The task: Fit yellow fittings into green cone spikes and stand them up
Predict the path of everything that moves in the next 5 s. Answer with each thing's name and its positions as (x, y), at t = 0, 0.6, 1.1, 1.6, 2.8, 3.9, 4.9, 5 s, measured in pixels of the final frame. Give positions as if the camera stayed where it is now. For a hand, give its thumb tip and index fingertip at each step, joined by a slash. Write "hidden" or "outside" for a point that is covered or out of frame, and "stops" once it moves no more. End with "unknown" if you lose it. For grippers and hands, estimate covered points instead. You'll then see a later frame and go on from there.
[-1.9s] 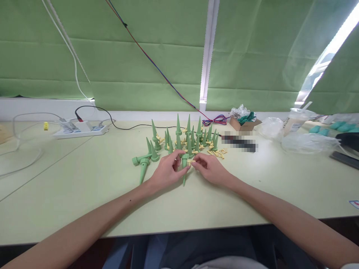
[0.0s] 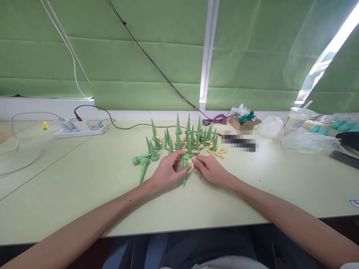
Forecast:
green cone spike: (185, 167) (185, 167) (185, 166) (185, 168) (185, 164) (177, 155) (178, 152) (178, 152)
small yellow fitting: (191, 164) (190, 162) (190, 162) (191, 163) (194, 163) (181, 153) stops
green cone spike: (144, 170) (144, 170) (144, 170) (144, 170) (144, 170) (144, 170) (142, 177) (144, 181)
left hand: (188, 166)/(186, 157) (189, 166)/(187, 156) (188, 165)/(186, 156) (189, 167)/(187, 157) (187, 167)/(190, 165) (177, 149)/(173, 152) (146, 169)/(146, 168) (150, 172)/(149, 171)
right hand: (194, 159)/(200, 172) (193, 161)/(196, 167) (192, 163)/(195, 164) (194, 160)/(201, 170) (194, 155)/(201, 170) (193, 159)/(200, 173) (196, 160)/(208, 167) (198, 156)/(208, 164)

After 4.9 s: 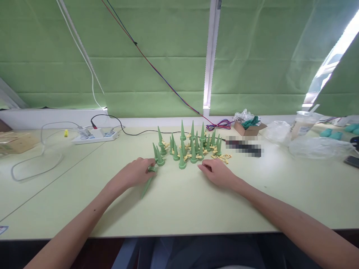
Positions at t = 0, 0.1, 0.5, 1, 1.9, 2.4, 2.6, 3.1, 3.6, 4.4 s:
green cone spike: (149, 181) (151, 184) (182, 188) (192, 184) (192, 181) (192, 182) (193, 181) (193, 175) stops
small yellow fitting: hidden hidden hidden hidden (212, 160) (205, 168) (205, 168) (201, 166) (200, 167) (198, 170)
left hand: (153, 173)/(153, 172) (156, 176)/(155, 175) (187, 175)/(183, 177) (195, 171)/(194, 174) (196, 168)/(195, 172) (196, 169)/(194, 173) (195, 169)/(194, 171) (193, 163)/(193, 164) (195, 163)/(191, 167) (198, 164)/(195, 169)
right hand: (200, 165)/(212, 172) (203, 160)/(212, 169) (216, 155)/(215, 158) (216, 158)/(217, 162) (214, 159)/(214, 163) (206, 170)/(205, 171) (207, 171)/(205, 170) (202, 169)/(203, 168) (200, 165)/(201, 170) (198, 166)/(200, 173)

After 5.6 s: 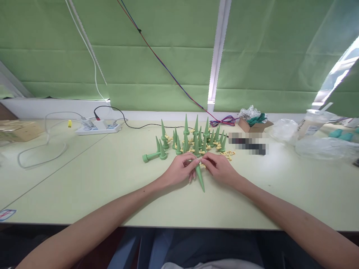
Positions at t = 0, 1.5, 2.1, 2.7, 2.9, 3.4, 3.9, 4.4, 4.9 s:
green cone spike: (199, 174) (196, 174) (195, 172) (197, 174) (197, 172) (199, 158) (197, 160) stops
small yellow fitting: (203, 165) (200, 163) (200, 163) (202, 165) (202, 163) (205, 156) (204, 159) (203, 161) (203, 164)
left hand: (201, 160)/(201, 169) (200, 159)/(198, 169) (199, 157)/(196, 167) (201, 160)/(199, 168) (200, 160)/(198, 159) (194, 151)/(193, 171) (196, 153)/(196, 174) (200, 160)/(195, 170) (201, 165)/(194, 168)
right hand: (202, 159)/(206, 167) (200, 163)/(205, 170) (200, 158)/(207, 170) (201, 158)/(206, 171) (202, 157)/(206, 169) (206, 153)/(209, 163) (205, 156)/(209, 167) (204, 158)/(211, 168) (204, 159)/(211, 169)

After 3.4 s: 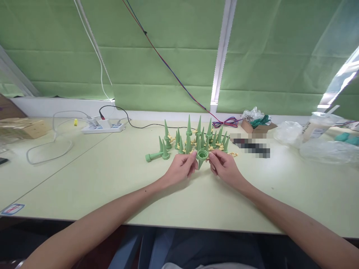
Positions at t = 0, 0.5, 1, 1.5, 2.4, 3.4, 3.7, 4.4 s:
green cone spike: (202, 158) (200, 161) (201, 164) (201, 163) (202, 158) (204, 167) (204, 168) (204, 163)
small yellow fitting: (208, 157) (207, 159) (206, 162) (205, 164) (208, 155) (207, 162) (207, 162) (210, 162)
left hand: (197, 152)/(196, 171) (199, 154)/(199, 175) (203, 160)/(197, 170) (204, 165)/(196, 168) (198, 155)/(195, 176) (205, 163)/(197, 174) (206, 168)/(197, 170) (205, 169)/(195, 173)
right hand: (209, 154)/(211, 164) (208, 157)/(211, 168) (207, 158)/(214, 169) (206, 159)/(213, 170) (209, 153)/(211, 162) (207, 156)/(214, 167) (208, 155)/(215, 169) (207, 155)/(217, 170)

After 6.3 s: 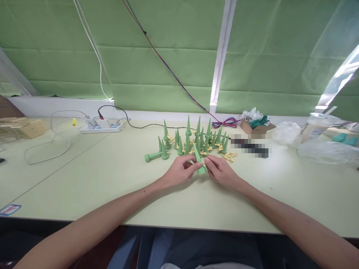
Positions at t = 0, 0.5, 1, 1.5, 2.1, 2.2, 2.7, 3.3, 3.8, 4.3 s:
small yellow fitting: (204, 163) (204, 161) (206, 155) (205, 159) (206, 158) (206, 158) (205, 161) hidden hidden (204, 160)
left hand: (203, 163)/(194, 171) (203, 166)/(196, 172) (199, 158)/(198, 157) (199, 155)/(200, 173) (202, 159)/(198, 174) (202, 160)/(197, 174) (203, 164)/(194, 173) (203, 166)/(193, 173) (200, 159)/(196, 162) (200, 157)/(199, 169)
right hand: (205, 159)/(212, 171) (204, 159)/(213, 171) (207, 154)/(213, 167) (205, 158)/(207, 167) (205, 159)/(206, 165) (205, 159)/(206, 165) (205, 157)/(210, 167) (206, 154)/(213, 170) (207, 156)/(210, 168) (205, 160)/(209, 170)

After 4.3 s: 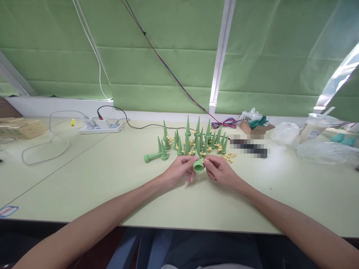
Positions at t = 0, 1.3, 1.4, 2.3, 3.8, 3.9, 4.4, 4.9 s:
left hand: (200, 158)/(198, 169) (201, 163)/(199, 165) (200, 162)/(199, 159) (202, 162)/(196, 174) (202, 166)/(201, 165) (198, 166)/(200, 162) (199, 155)/(200, 168) (201, 162)/(196, 172)

